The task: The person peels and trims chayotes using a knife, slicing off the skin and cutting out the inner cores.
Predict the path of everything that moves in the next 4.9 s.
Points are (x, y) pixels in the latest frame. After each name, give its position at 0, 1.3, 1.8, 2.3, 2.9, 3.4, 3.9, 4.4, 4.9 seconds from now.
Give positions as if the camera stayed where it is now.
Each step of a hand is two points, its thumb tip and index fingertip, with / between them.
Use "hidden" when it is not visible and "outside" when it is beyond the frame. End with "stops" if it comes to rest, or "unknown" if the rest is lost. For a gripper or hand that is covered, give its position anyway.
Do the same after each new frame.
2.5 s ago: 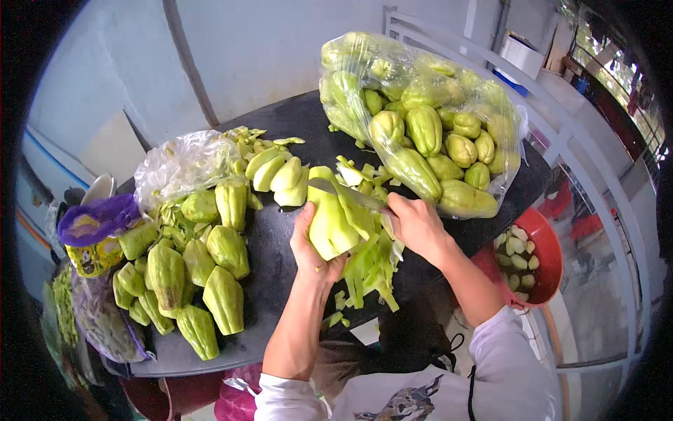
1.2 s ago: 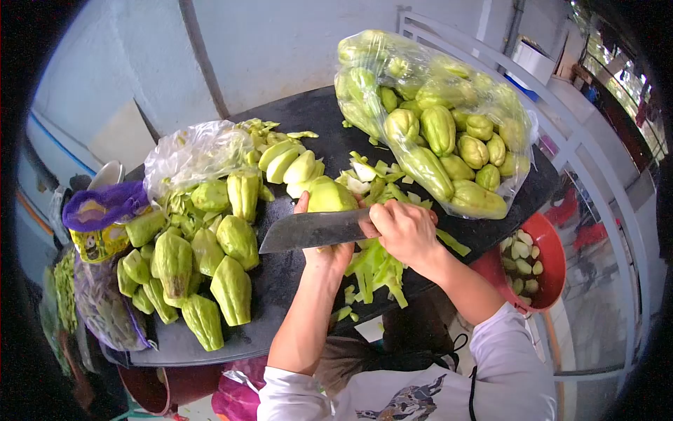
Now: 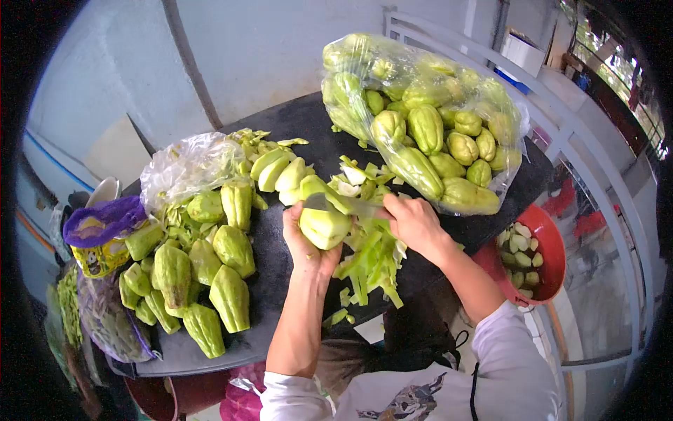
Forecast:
large knife with red handle: (355, 206) (371, 199) (359, 196) (372, 175) (326, 231) (342, 220) (352, 213) (361, 195) (372, 180)
pale green peeled chayote: (324, 218) (334, 217) (339, 218) (316, 210) (318, 208) (318, 211) (333, 218) (342, 220) (322, 211)
left hand: (295, 203)/(317, 189) (308, 212)/(334, 194) (311, 217)/(341, 192) (284, 208)/(321, 181) (287, 202)/(311, 188) (291, 201)/(311, 186) (302, 206)/(329, 191) (317, 211)/(343, 193) (290, 204)/(323, 183)
right hand: (382, 212)/(391, 209) (393, 211)/(401, 207) (386, 209)/(392, 203) (397, 198)/(399, 195) (360, 225)/(373, 221) (381, 219)/(391, 215) (387, 213)/(393, 210) (389, 206)/(397, 203) (397, 202)/(398, 195)

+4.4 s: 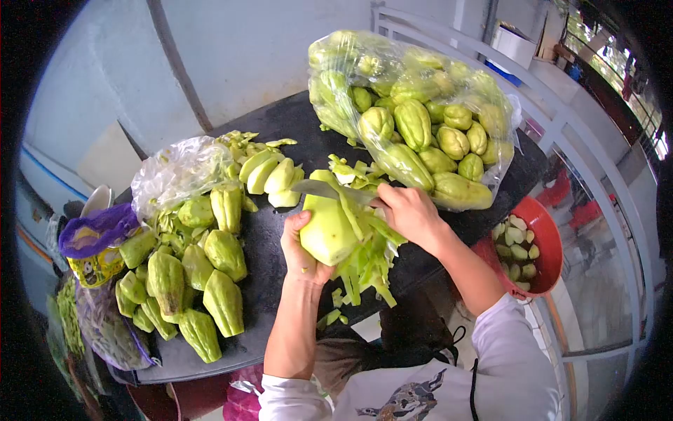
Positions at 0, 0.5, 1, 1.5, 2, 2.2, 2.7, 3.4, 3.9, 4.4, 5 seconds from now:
large knife with red handle: (349, 195) (360, 179) (367, 174) (345, 180) (311, 235) (329, 216) (345, 209) (359, 176) (354, 174) (368, 175) (367, 185)
pale green peeled chayote: (329, 221) (309, 212) (298, 211) (303, 214) (313, 210) (312, 215) (318, 218) (324, 218) (299, 207) (325, 214) (313, 213)
left hand: (303, 213)/(329, 194) (276, 207)/(309, 184) (267, 201)/(285, 186) (276, 202)/(296, 189) (286, 202)/(309, 189) (277, 206)/(300, 193) (284, 206)/(313, 190) (299, 212)/(331, 193) (268, 197)/(298, 177) (290, 196)/(327, 189) (279, 197)/(312, 184)
right hand: (378, 205)/(386, 201) (386, 200)/(388, 193) (360, 210)/(372, 215) (359, 209)/(375, 212) (347, 226)/(362, 221) (365, 210)/(376, 208) (378, 210)/(392, 204) (393, 190)/(395, 186) (378, 197)/(382, 192) (389, 199)/(396, 198) (388, 209)/(397, 207)

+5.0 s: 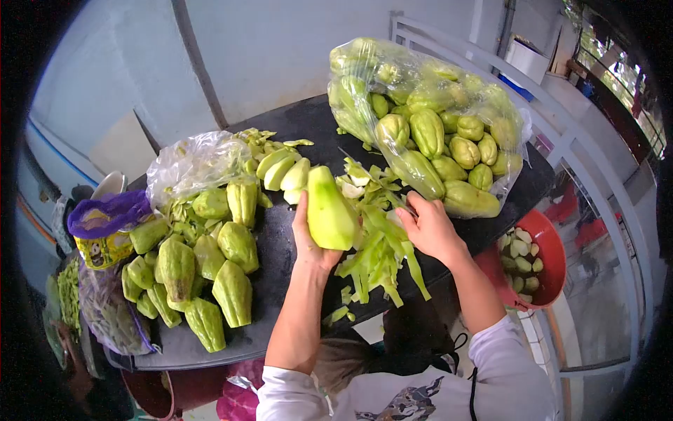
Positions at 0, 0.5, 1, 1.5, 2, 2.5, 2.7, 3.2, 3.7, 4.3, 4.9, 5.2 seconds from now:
large knife with red handle: (383, 187) (373, 198) (346, 235) (341, 252) (356, 228) (388, 191) (371, 197) (360, 177) (389, 169) (365, 178) (371, 171) (380, 179)
pale green peeled chayote: (330, 210) (325, 207) (323, 205) (322, 208) (335, 204) (313, 205) (318, 193) (317, 191) (320, 190) (324, 194) (326, 194) (332, 208)
left hand: (298, 193)/(330, 183) (295, 193)/(319, 180) (291, 196)/(322, 184) (291, 195)/(327, 179) (304, 199)/(328, 186) (284, 198)/(308, 183) (286, 194)/(302, 178) (293, 202)/(302, 178) (292, 201)/(306, 177) (298, 204)/(306, 177) (303, 205)/(308, 178) (312, 226)/(317, 185)
right hand: (401, 211)/(409, 210) (396, 218)/(405, 215) (390, 234)/(398, 230) (388, 238)/(399, 238) (394, 229)/(404, 225) (397, 237)/(408, 230) (392, 232)/(400, 232) (372, 214)/(379, 213) (391, 208)/(392, 208) (385, 219)/(394, 217) (383, 216)/(385, 212) (400, 216)/(402, 216)

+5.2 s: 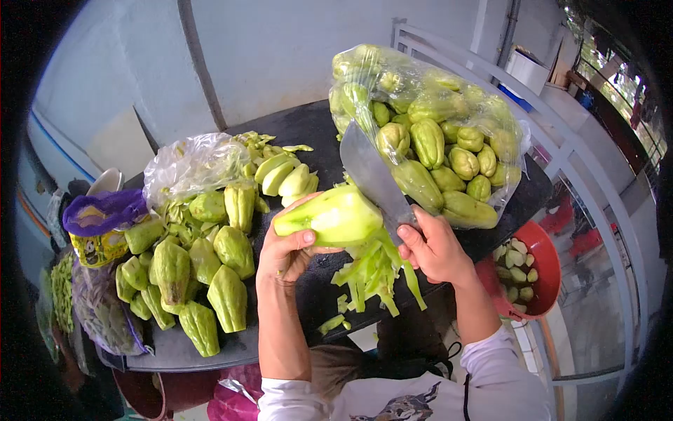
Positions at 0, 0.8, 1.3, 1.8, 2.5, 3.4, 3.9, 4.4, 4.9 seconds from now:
large knife with red handle: (381, 189) (414, 173) (409, 180) (415, 178) (386, 180) (374, 173) (357, 184) (351, 189) (345, 193)
pale green peeled chayote: (332, 217) (365, 218) (373, 230) (382, 229) (376, 227) (372, 215) (364, 220) (362, 220) (360, 215)
left hand: (312, 235)/(317, 194) (343, 242)/(338, 197) (365, 264)/(360, 207) (376, 261)/(369, 210) (372, 252)/(365, 206) (373, 241)/(362, 199) (362, 244)/(353, 205) (358, 237)/(348, 205) (358, 233)/(350, 204)
right hand: (400, 228)/(401, 227) (395, 249)/(414, 209) (397, 256)/(418, 217) (398, 259)/(416, 221) (392, 251)/(396, 220) (382, 239)/(389, 219) (374, 246)/(381, 240) (373, 239)/(380, 236) (372, 237)/(378, 239)

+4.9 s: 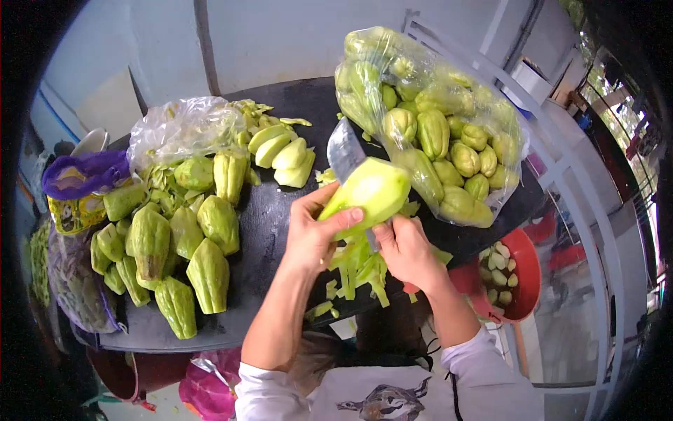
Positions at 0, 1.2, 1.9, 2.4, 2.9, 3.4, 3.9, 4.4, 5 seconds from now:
large knife with red handle: (352, 172) (328, 185) (297, 192) (288, 195) (313, 205) (380, 192) (406, 171) (377, 191) (361, 216)
pale green peeled chayote: (367, 197) (357, 186) (325, 191) (306, 186) (295, 193) (323, 194) (340, 190) (301, 185) (292, 186)
left hand: (365, 216)/(355, 184) (354, 202)/(347, 184) (265, 198)/(309, 176) (263, 193)/(292, 170) (271, 183)/(278, 164) (285, 179)/(312, 163) (284, 173)/(335, 162) (268, 188)/(305, 159) (249, 180)/(294, 154)
right hand: (378, 221)/(379, 225) (355, 222)/(359, 230) (320, 255)/(356, 230) (317, 239)/(333, 228) (335, 223)/(349, 250) (369, 235)/(379, 228) (378, 217)/(395, 189) (378, 232)/(382, 225) (369, 259)/(379, 248)

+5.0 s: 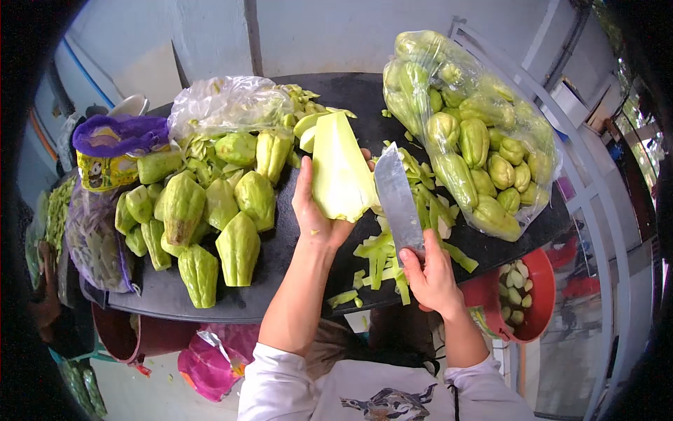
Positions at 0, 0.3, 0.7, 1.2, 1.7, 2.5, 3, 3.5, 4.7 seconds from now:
large knife with red handle: (401, 210) (400, 211) (400, 207) (395, 189) (393, 184) (398, 184) (396, 187) (391, 180) (340, 219)
pale green peeled chayote: (342, 171) (341, 171) (349, 175) (359, 181) (361, 180) (372, 185) (370, 186) (368, 185) (313, 175)
left hand: (301, 159)/(346, 140) (297, 160)/(347, 142) (313, 164)/(356, 148) (324, 170)/(359, 160) (326, 167)/(365, 161) (343, 169)/(373, 165) (334, 168)/(369, 161) (337, 170)/(369, 163) (272, 173)/(307, 160)
right hand: (402, 253)/(413, 244) (403, 254)/(413, 242) (395, 252)/(406, 239) (385, 238)/(390, 220) (385, 234)/(387, 213) (384, 232)/(385, 217) (385, 240)/(392, 229) (381, 234)/(384, 217) (379, 256)/(379, 240)

